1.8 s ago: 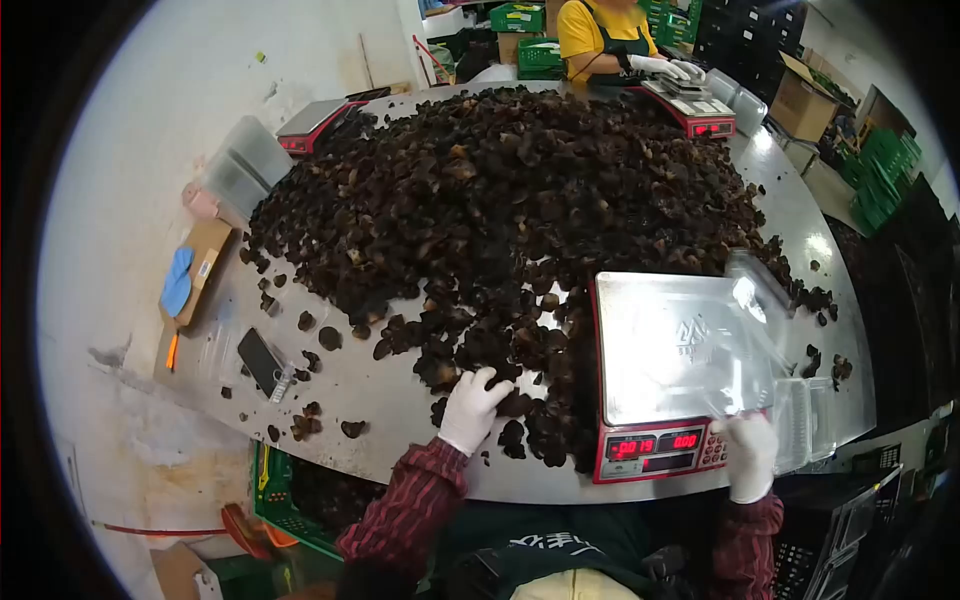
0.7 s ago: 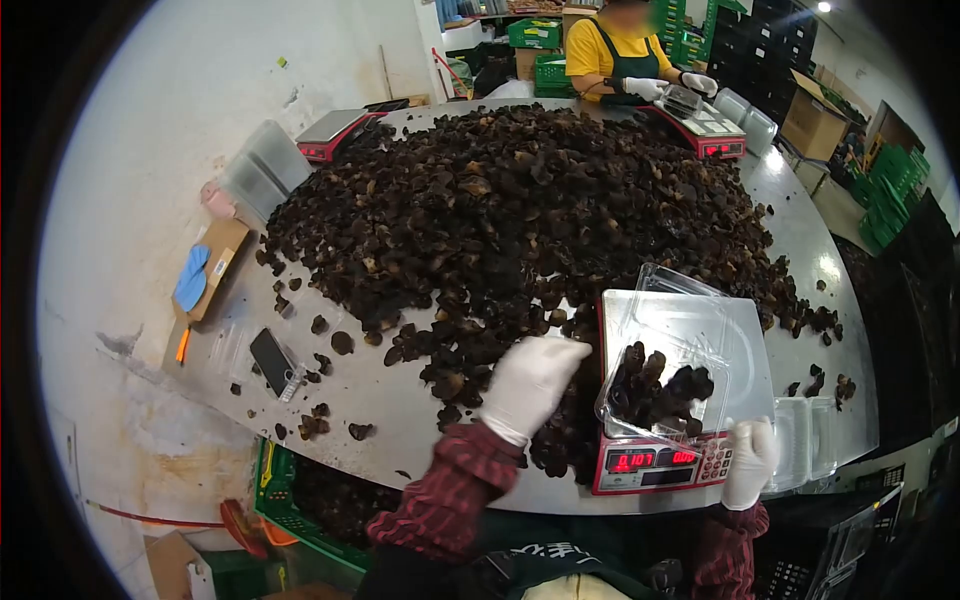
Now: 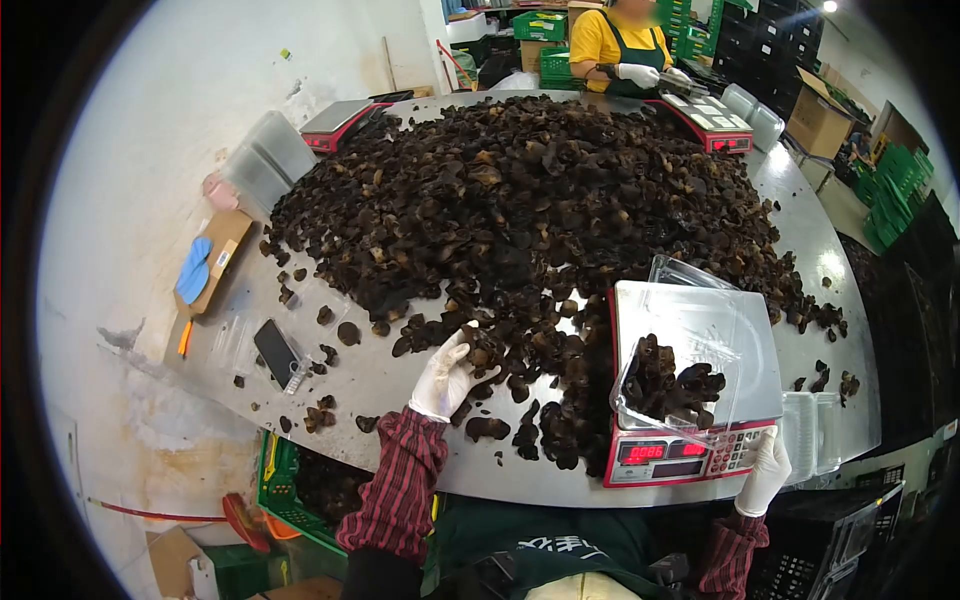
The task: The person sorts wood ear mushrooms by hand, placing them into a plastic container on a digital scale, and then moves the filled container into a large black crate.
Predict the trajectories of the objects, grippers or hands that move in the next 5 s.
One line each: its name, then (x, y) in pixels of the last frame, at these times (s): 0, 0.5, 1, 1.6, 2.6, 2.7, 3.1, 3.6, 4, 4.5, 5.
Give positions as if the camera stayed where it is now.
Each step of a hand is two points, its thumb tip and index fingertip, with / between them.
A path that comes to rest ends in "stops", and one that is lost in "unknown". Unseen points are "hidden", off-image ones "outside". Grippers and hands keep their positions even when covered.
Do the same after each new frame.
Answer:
wood ear mushroom piece: (480, 352) (316, 423) (355, 439) stops
handful of wood ear mushrooms: hidden hidden (486, 365) (674, 374) (669, 374) (669, 374) hidden hidden hidden hidden hidden
small bunch of wood ear mushrooms: hidden hidden hidden hidden (539, 382) (607, 362) (675, 367) hidden hidden hidden hidden
wood ear mushroom piece: hidden hidden hidden hidden hidden hidden hidden (557, 418) (551, 419) (539, 400) (684, 333)
left hand: (467, 348)/(480, 324) (305, 417)/(309, 398) (495, 389)/(502, 365) (684, 400)/(699, 375) (523, 392)/(539, 368) (589, 368)/(611, 342) (643, 375)/(677, 356) (523, 411)/(529, 396) (545, 463)/(565, 424) (531, 404)/(533, 394) (671, 351)/(687, 323)
right hand: (772, 429)/(752, 445) (787, 431)/(765, 451) (738, 423)/(734, 426) (722, 403)/(715, 410) (737, 407)/(723, 417) (731, 406)/(717, 415) (733, 404)/(722, 410) (752, 419)/(735, 424) (747, 422)/(730, 426) (736, 423)/(722, 431) (724, 421)/(711, 440)

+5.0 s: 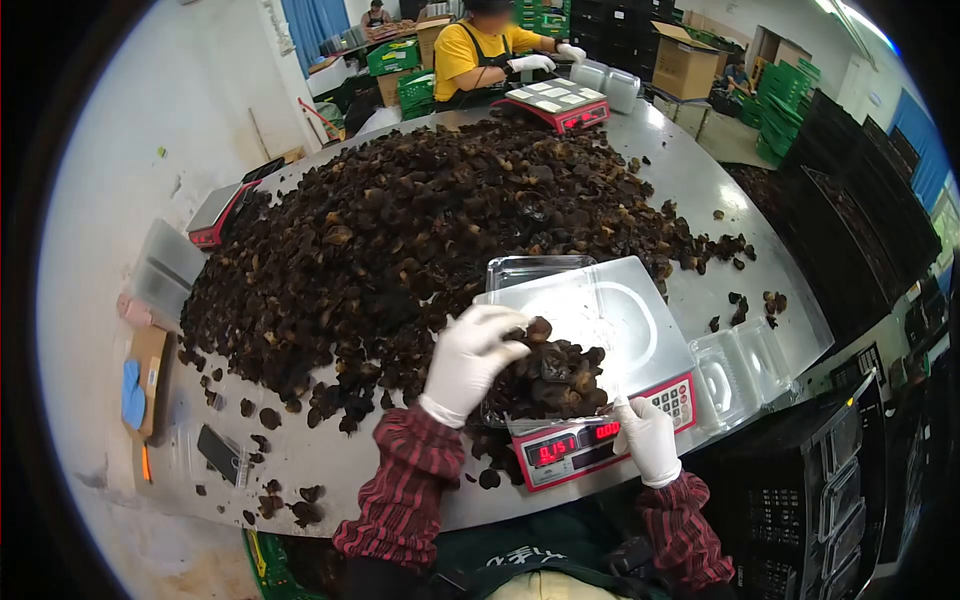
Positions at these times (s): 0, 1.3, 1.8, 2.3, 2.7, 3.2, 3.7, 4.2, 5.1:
clear plastic clamshell container: (546, 348) (539, 362) (771, 444) (823, 466) hidden hidden hidden hidden hidden
left hand: (521, 354)/(528, 322) (481, 411)/(478, 382) (573, 472)/(574, 440) (512, 459)/(521, 443) (476, 393)/(471, 373) (393, 327)/(393, 307) (401, 355)/(401, 339) (351, 300)/(346, 289) (394, 418)/(388, 403)
right hand: (617, 398)/(615, 419) (606, 380)/(595, 395) (841, 457)/(836, 457) (849, 470)/(848, 479) (760, 404)/(763, 407) (708, 400)/(713, 374) (701, 395)/(707, 388) (707, 398)/(713, 406) (708, 396)/(711, 400)

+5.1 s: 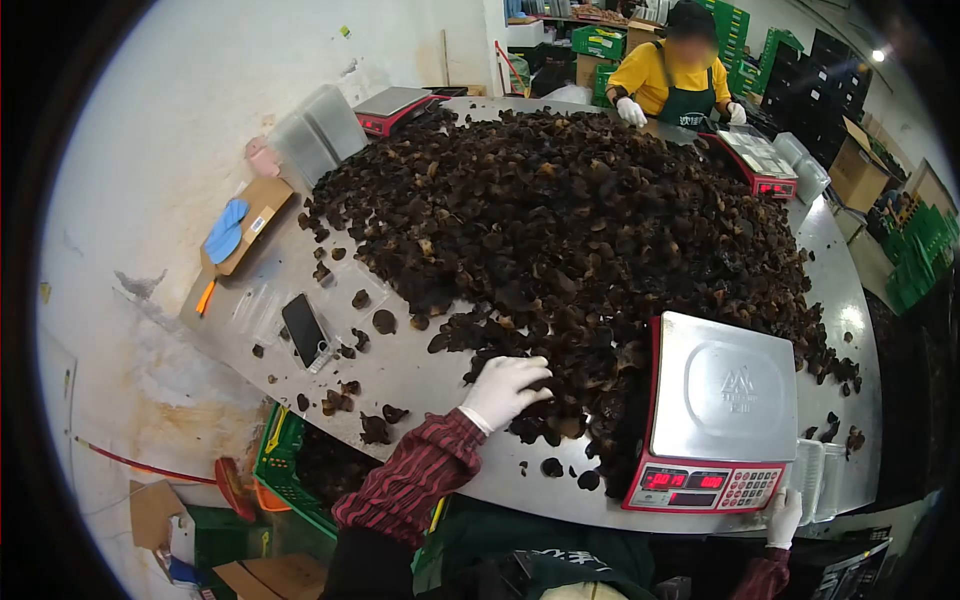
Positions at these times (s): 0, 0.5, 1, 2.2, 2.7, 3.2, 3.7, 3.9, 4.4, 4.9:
clear plastic clamshell container: (814, 480) (814, 480) (752, 398) (745, 394) (730, 381) stops
handful of wood ear mushrooms: hidden hidden hidden (560, 344) (704, 416) stops
left hand: (541, 387)/(542, 369) (464, 329)/(468, 317) (374, 430)/(373, 419) (567, 354)/(579, 341) (690, 376)/(703, 350) (593, 364)/(584, 357) (575, 354)/(586, 343) (537, 373)/(543, 359) (449, 431)/(447, 390) (558, 411)/(568, 392)
right hand: (782, 491)/(782, 496) (787, 493)/(794, 503) (729, 478)/(742, 480) (762, 448)/(751, 455) (751, 440)/(742, 446) (760, 435)/(748, 441) (761, 437)/(750, 442) (762, 439)/(751, 443) (767, 438)/(752, 444) (766, 454)/(758, 456)

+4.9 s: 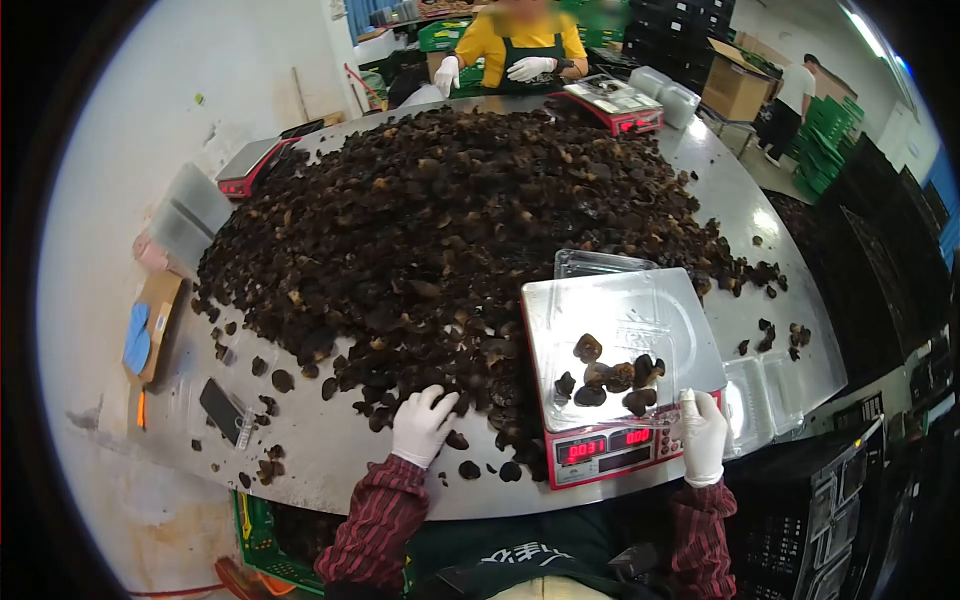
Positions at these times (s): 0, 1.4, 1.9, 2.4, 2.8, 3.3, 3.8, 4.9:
clear plastic clamshell container: (607, 345) (607, 345) (607, 345) (607, 345) (585, 347) (578, 348) (587, 345) (587, 345)
handful of wood ear mushrooms: (447, 402) (590, 381) hidden hidden hidden hidden hidden hidden
handful of wood ear mushrooms: hidden (435, 377) (606, 360) (591, 365) (591, 365) hidden hidden hidden
wood ear mushroom piece: hidden hidden hidden (596, 413) (335, 493) hidden hidden hidden
left hand: (453, 415)/(455, 395) (433, 380)/(439, 365) (581, 382)/(618, 357) (600, 431)/(608, 385) (347, 504)/(353, 491) (398, 462)/(387, 424) (447, 399)/(448, 380) (427, 423)/(431, 414)
right hand: (684, 393)/(678, 397) (663, 390)/(656, 392) (620, 410)/(640, 400) (610, 417)/(606, 424) (644, 356)/(644, 345) (619, 360)/(628, 334) (690, 388)/(679, 384) (684, 395)/(671, 393)

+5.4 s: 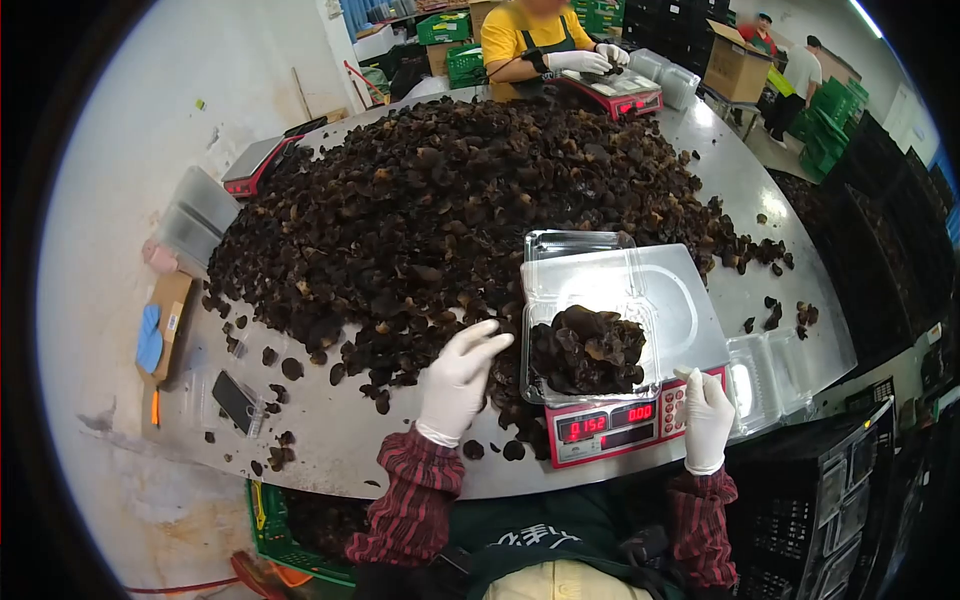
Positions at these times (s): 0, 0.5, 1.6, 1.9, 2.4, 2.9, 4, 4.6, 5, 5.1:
clear plastic clamshell container: (585, 321) (585, 321) (589, 349) (583, 352) (831, 485) (816, 557) hidden hidden hidden hidden
left hand: (487, 367)/(507, 344) (462, 383)/(465, 362) (534, 382)/(527, 349) (533, 395)/(525, 356) (520, 398)/(524, 381) (492, 404)/(499, 392) (414, 359)/(401, 330) (347, 306)/(331, 285) (401, 349)/(402, 321) (341, 313)/(341, 298)
right hand: (693, 374)/(678, 374) (686, 375)/(674, 374) (668, 376)/(646, 399) (654, 386)/(646, 402) (875, 507)/(869, 514) (839, 562)/(833, 572) (731, 412)/(736, 410) stops

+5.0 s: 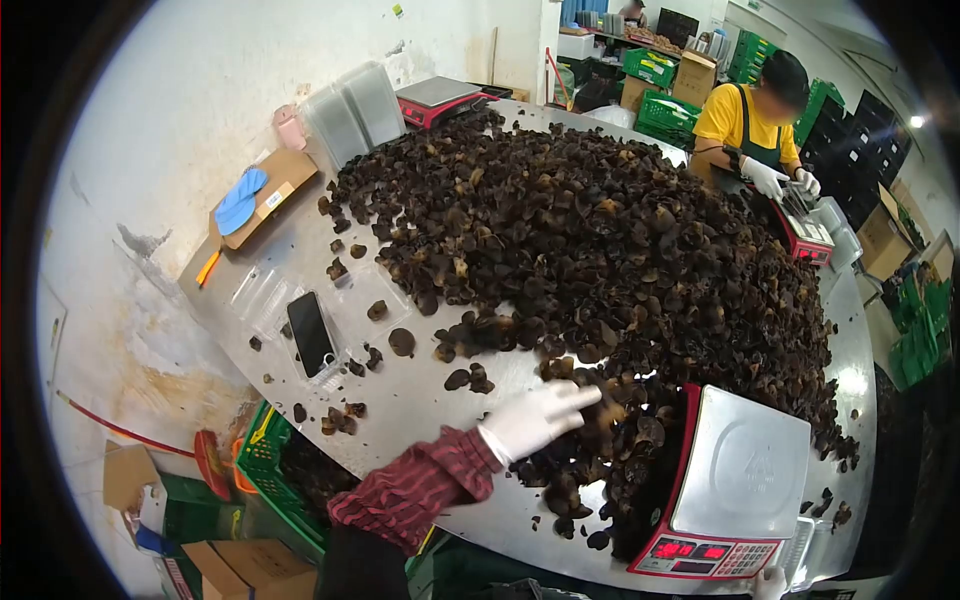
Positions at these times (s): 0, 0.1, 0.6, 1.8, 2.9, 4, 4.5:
clear plastic clamshell container: (806, 550) (806, 550) (806, 550) (806, 550) (769, 481) (761, 476) (762, 475)
left hand: (571, 413)/(589, 387) (517, 336)/(526, 320) (520, 400)/(528, 394) (482, 410)/(498, 382) (508, 419)/(510, 407) (488, 501)/(489, 450) (544, 483)/(559, 465)
right hand: (761, 569)/(767, 570) (761, 569)/(766, 571) (761, 569)/(766, 571) (761, 566)/(764, 572) (738, 551)/(758, 543) (774, 533)/(767, 536) (766, 530)/(754, 533)

